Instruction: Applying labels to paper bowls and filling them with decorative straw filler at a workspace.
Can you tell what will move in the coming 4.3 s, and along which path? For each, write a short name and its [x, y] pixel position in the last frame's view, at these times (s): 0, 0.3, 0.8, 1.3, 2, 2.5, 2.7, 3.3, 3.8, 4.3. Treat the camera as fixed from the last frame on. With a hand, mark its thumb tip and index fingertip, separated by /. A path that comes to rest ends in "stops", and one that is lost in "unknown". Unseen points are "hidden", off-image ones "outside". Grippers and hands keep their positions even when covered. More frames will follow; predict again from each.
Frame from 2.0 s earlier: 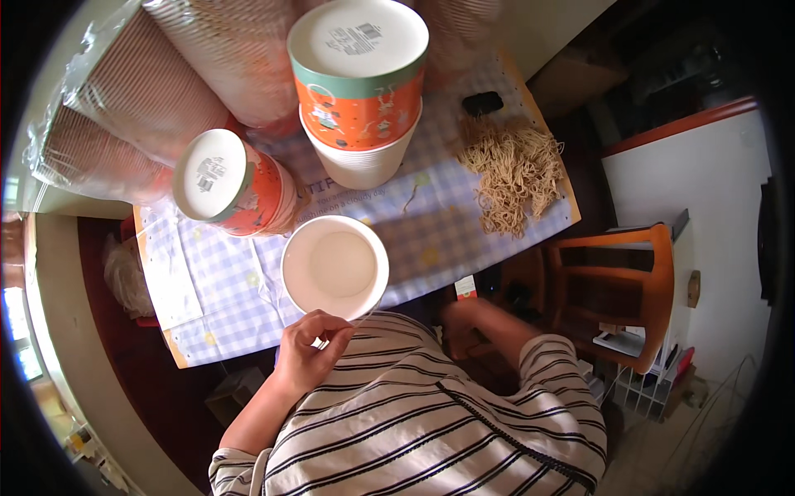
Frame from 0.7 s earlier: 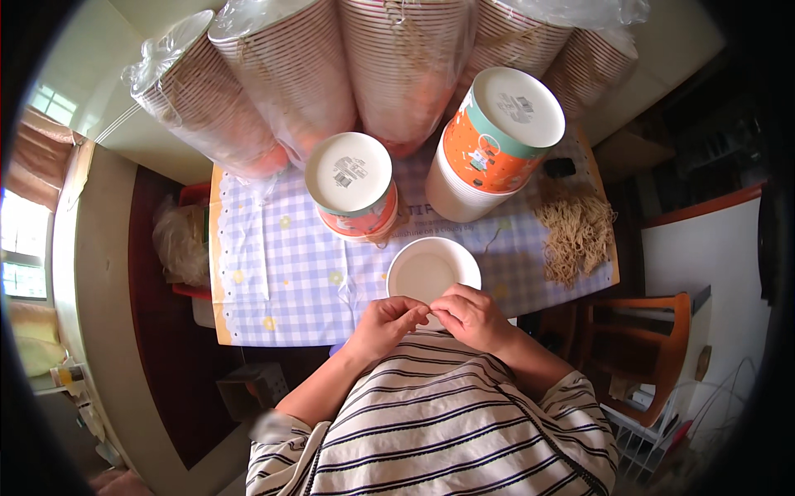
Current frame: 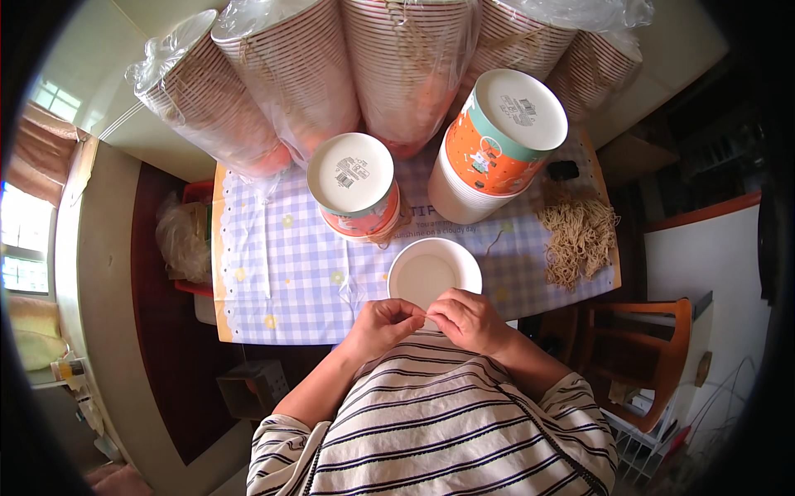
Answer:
short piece of tan twine: [426, 315] [431, 314] [427, 311] [429, 312] [421, 317] [416, 318] [416, 316] [413, 308] [402, 270] [400, 264]
left hand: [418, 318]/[421, 316] [424, 318]/[425, 313] [419, 315]/[417, 315] [423, 315]/[422, 312] [416, 323]/[413, 318] [409, 323]/[409, 316] [409, 322]/[408, 317] [404, 314]/[407, 308] [387, 277]/[388, 269] [383, 267]/[386, 261]
right hand: [434, 316]/[435, 311] [437, 314]/[437, 310] [434, 315]/[433, 308] [436, 315]/[436, 310] [428, 318]/[429, 313] [422, 321]/[422, 313] [422, 318]/[422, 312] [419, 311]/[418, 307] [410, 273]/[412, 273] [408, 268]/[410, 267]

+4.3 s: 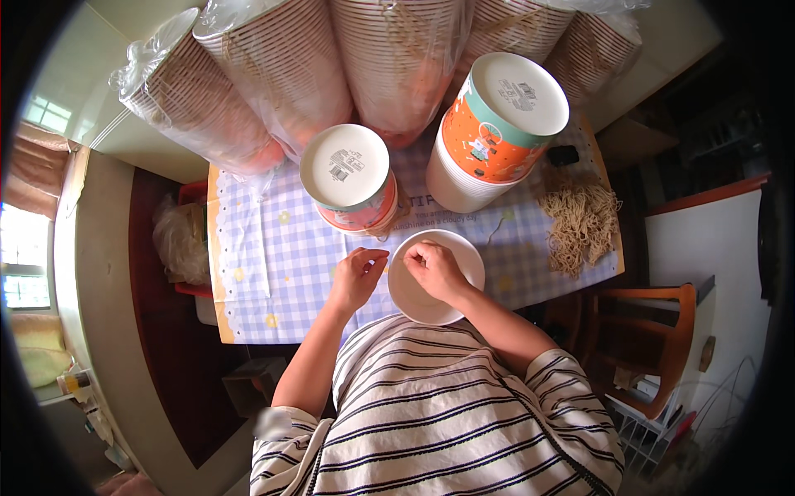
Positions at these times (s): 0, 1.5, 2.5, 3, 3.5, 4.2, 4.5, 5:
orange paper bowl with white inside: [436, 277] [436, 277] [436, 277] [436, 277] [436, 277] [435, 276] [432, 274] [424, 242]
short piece of tan twine: [400, 257] [402, 292] [403, 261] [399, 259] [396, 257] [390, 265] [391, 290] [407, 287]
left hand: [383, 260]/[385, 254] [397, 296]/[395, 292] [385, 268]/[384, 257] [380, 260]/[384, 251] [385, 261]/[388, 253] [378, 266]/[381, 267] [364, 292]/[368, 293] [398, 302]/[400, 301]
right hand: [408, 260]/[411, 260] [408, 296]/[408, 289] [408, 265]/[412, 263] unknown

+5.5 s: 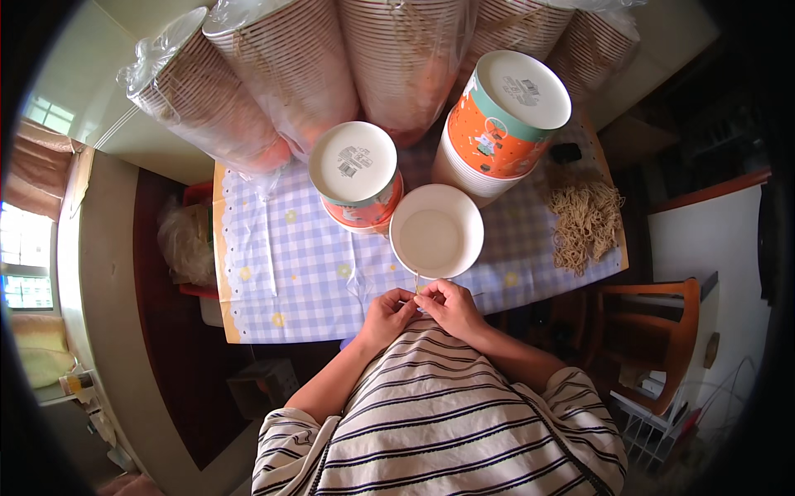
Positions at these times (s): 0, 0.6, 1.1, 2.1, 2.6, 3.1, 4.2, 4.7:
left hand: [415, 301]/[417, 300] [409, 301]/[412, 287] [410, 293]/[411, 284] [411, 288]/[414, 294] [416, 290]/[418, 294] [412, 290]/[410, 293] stops
right hand: [418, 298]/[423, 297] [421, 299]/[424, 299] [422, 298]/[424, 295] [419, 289]/[415, 286] [420, 288]/[411, 286] [422, 285]/[415, 287] [421, 284]/[414, 286] [417, 280]/[412, 282]

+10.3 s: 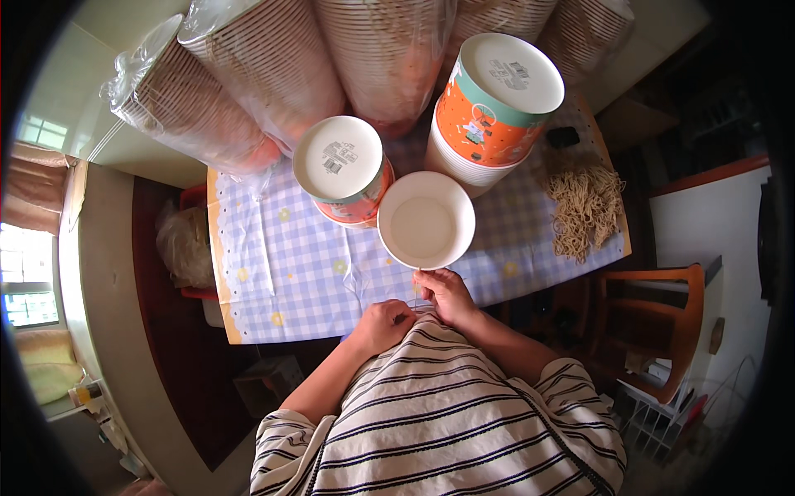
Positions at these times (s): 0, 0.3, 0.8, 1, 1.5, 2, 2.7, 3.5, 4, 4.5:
orange paper bowl with white inside: [426, 221] [426, 220] [428, 221] [427, 222] [427, 265] [420, 269] stops
short piece of tan twine: [419, 278] [418, 277] [416, 277] [416, 276] [414, 276] [404, 286] stops
left hand: [412, 316]/[410, 316] [412, 320]/[412, 318] [408, 279]/[415, 263] [418, 275]/[428, 266] [413, 288]/[407, 266] [396, 290]/[396, 267] stops
right hand: [416, 277]/[413, 279] [418, 270]/[415, 271] [425, 275]/[419, 274] [440, 278]/[439, 275] [433, 280]/[437, 277] [423, 279]/[427, 278] stops

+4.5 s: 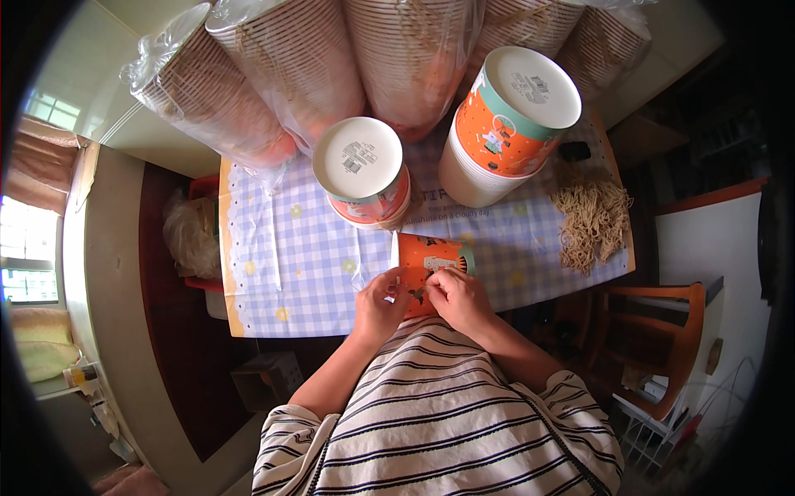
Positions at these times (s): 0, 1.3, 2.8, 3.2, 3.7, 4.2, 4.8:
orange paper bowl with white inside: [431, 272] [428, 244] stops
short piece of tan twine: [416, 290] [471, 286] [417, 297] [429, 299] [426, 299] [424, 303] [421, 310]
left hand: [404, 288]/[402, 269] [444, 299]/[457, 277] [416, 304]/[420, 309] [422, 293]/[431, 303] [417, 297]/[425, 310] [420, 305]/[422, 313] [414, 313]/[416, 316]
right hand: [430, 287]/[434, 285] [467, 309]/[459, 327] [483, 282]/[492, 260] [430, 308]/[423, 290] [436, 299]/[435, 295] [424, 314]/[421, 300] [425, 313]/[427, 309]

